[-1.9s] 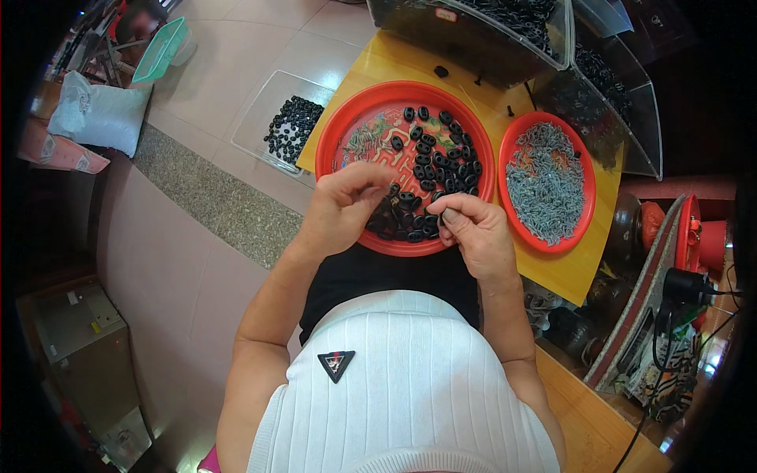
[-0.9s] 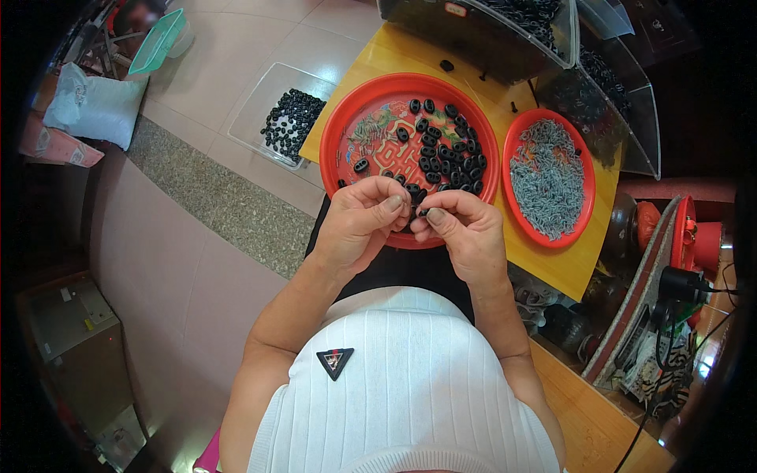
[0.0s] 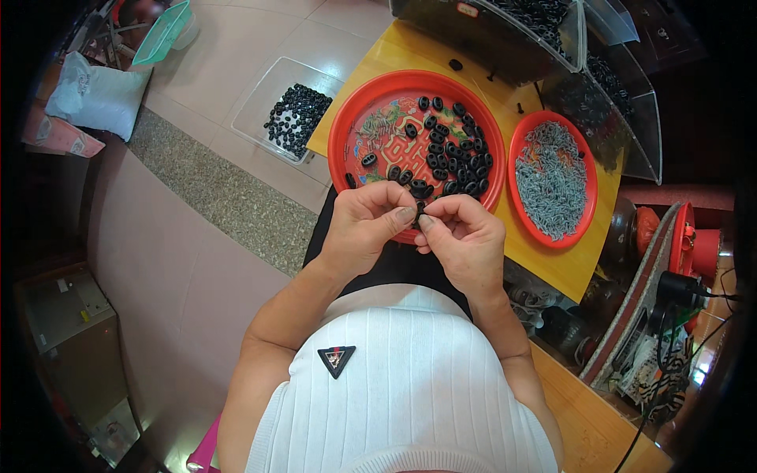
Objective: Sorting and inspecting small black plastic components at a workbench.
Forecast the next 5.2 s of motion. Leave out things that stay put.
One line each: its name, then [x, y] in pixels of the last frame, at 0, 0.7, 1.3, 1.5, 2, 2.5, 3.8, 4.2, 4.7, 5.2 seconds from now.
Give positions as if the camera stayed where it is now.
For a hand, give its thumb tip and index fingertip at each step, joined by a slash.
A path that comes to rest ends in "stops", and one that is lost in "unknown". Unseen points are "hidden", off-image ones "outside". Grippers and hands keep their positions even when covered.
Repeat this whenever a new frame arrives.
black plastic cord-lock plunger: [420, 209] [444, 202] [442, 189] [444, 184] [439, 180] [439, 181] [430, 181] [428, 180] hidden hidden
black oval cord-lock shell: [369, 160] [377, 159] [383, 159] [402, 161] [418, 175] [422, 179] [420, 182] [418, 184] [421, 192] [417, 192]
small metal spring: [415, 210] [436, 199] [433, 191] [433, 188] [430, 181] hidden hidden hidden hidden hidden
left hand: [410, 211]/[412, 208] [367, 164]/[374, 149] [383, 170]/[388, 149] [397, 164]/[404, 144] [409, 179]/[418, 158] [418, 189]/[422, 163] [417, 191]/[421, 167] [414, 193]/[420, 171] [415, 200]/[423, 180] [413, 198]/[423, 180]
right hand: [424, 220]/[425, 212] [451, 200]/[448, 192] [447, 184]/[443, 185] [449, 180]/[447, 179] [442, 182]/[443, 176] [440, 182]/[442, 176] [432, 182]/[432, 178] [433, 181]/[429, 176] [433, 186]/[426, 185] [426, 189]/[428, 188]

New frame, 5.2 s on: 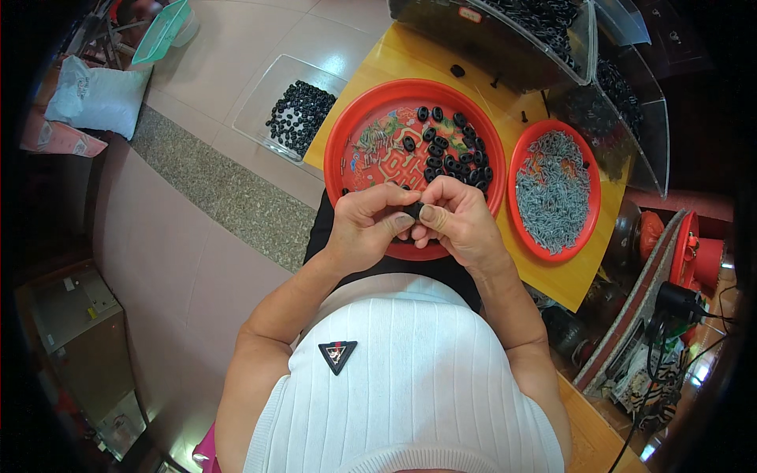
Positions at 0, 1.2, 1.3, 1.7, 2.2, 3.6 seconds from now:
left hand: [409, 217]/[418, 200] [354, 195]/[352, 175] [350, 197]/[350, 179] [345, 199]/[359, 187] [334, 192]/[337, 181] [354, 198]/[358, 184]
right hand: [421, 209]/[423, 207] [615, 135]/[609, 124] [528, 156]/[523, 152] [403, 211]/[403, 203] [377, 215]/[376, 209] [399, 211]/[396, 199]

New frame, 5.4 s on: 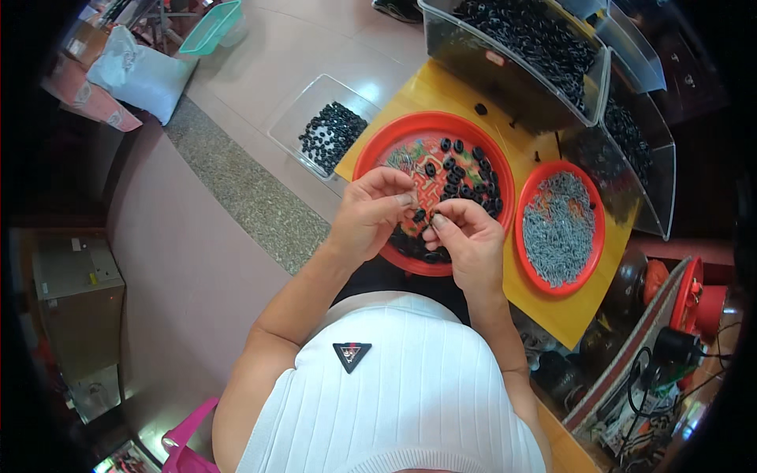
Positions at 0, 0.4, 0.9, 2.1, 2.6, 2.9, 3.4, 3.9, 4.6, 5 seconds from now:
black plastic cord-lock plunger: [433, 218] [428, 219] [425, 220] [461, 231] [446, 230] [443, 228] [436, 227] [432, 230] stops
small metal spring: [415, 197] [420, 214] [418, 217] hidden hidden hidden hidden hidden hidden hidden
left hand: [407, 201]/[408, 186] [410, 213]/[412, 194] [414, 217]/[415, 206] [400, 211]/[413, 196] [418, 228]/[425, 215] [409, 217]/[419, 208] [412, 228]/[422, 204] [416, 237]/[423, 212] [417, 238]/[425, 218] [415, 240]/[423, 221]
right hand: [437, 218]/[435, 209] [433, 223]/[430, 212] [429, 224]/[428, 217] [464, 232]/[462, 224] [453, 230]/[446, 222] [450, 226]/[445, 222] [442, 225]/[439, 221] [437, 228]/[435, 226] stops

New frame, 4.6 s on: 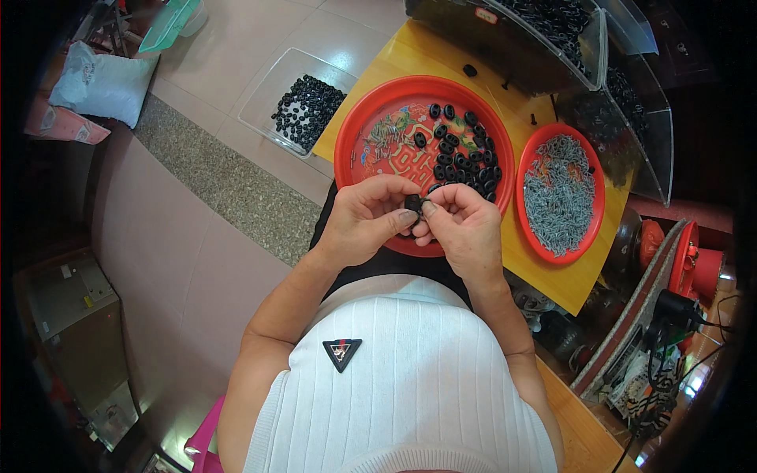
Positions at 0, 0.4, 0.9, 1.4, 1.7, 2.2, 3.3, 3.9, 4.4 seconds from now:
left hand: [411, 215]/[418, 191] [409, 216]/[416, 195] [415, 224]/[421, 200] [419, 218]/[428, 192] [408, 225]/[418, 191] [349, 188]/[347, 169] [359, 198]/[366, 189] [329, 158]/[341, 149] [349, 154]/[349, 147]
right hand: [427, 203]/[424, 201] [428, 204]/[427, 201] [426, 211]/[423, 204] [437, 206]/[433, 199] [455, 200]/[453, 200] [463, 181]/[463, 173] [439, 172]/[443, 172] [456, 189]/[458, 192] [454, 205]/[456, 208]

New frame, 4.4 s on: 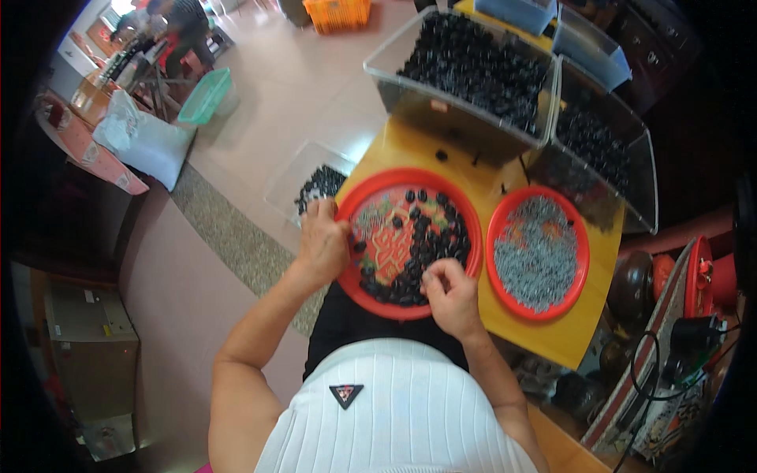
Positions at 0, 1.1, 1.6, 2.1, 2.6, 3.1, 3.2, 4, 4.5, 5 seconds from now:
left hand: [344, 235]/[344, 230] [358, 235]/[363, 231] [357, 235]/[361, 229] [358, 238]/[367, 232] [366, 239]/[367, 236] [363, 235]/[369, 230] [372, 237]/[372, 231] [370, 247]/[368, 246] [361, 237]/[362, 240] [369, 247]/[369, 243]
right hand: [429, 274]/[431, 276] [425, 277]/[425, 275] [414, 275]/[406, 277] [406, 287]/[396, 289] [403, 286]/[398, 285] [404, 282]/[399, 280] [405, 274]/[399, 271] [374, 251]/[375, 254] [384, 243]/[381, 233] [394, 253]/[388, 253]

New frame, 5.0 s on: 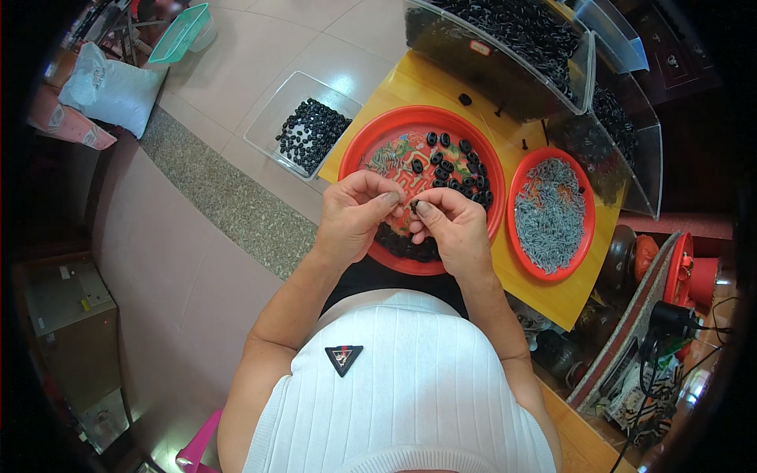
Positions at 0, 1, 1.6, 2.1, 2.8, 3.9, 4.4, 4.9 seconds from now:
black plastic cord-lock plunger: [415, 207] [416, 213] [418, 210] [419, 199] [440, 225] [431, 223] [428, 225] hidden
small metal spring: [402, 199] [409, 210] [412, 209] [421, 216] [433, 224] hidden hidden hidden
left hand: [393, 196]/[393, 190] [402, 212]/[399, 201] [406, 214]/[407, 205] [406, 201]/[408, 192] [381, 223]/[394, 213] [404, 228]/[409, 204] [409, 236]/[417, 211] [414, 239]/[423, 214]
right hand: [420, 204]/[412, 203] [421, 214]/[416, 210] [420, 217]/[420, 213] [421, 202]/[419, 198] [446, 225]/[442, 215] [434, 222]/[432, 220] [431, 224]/[430, 223] unknown

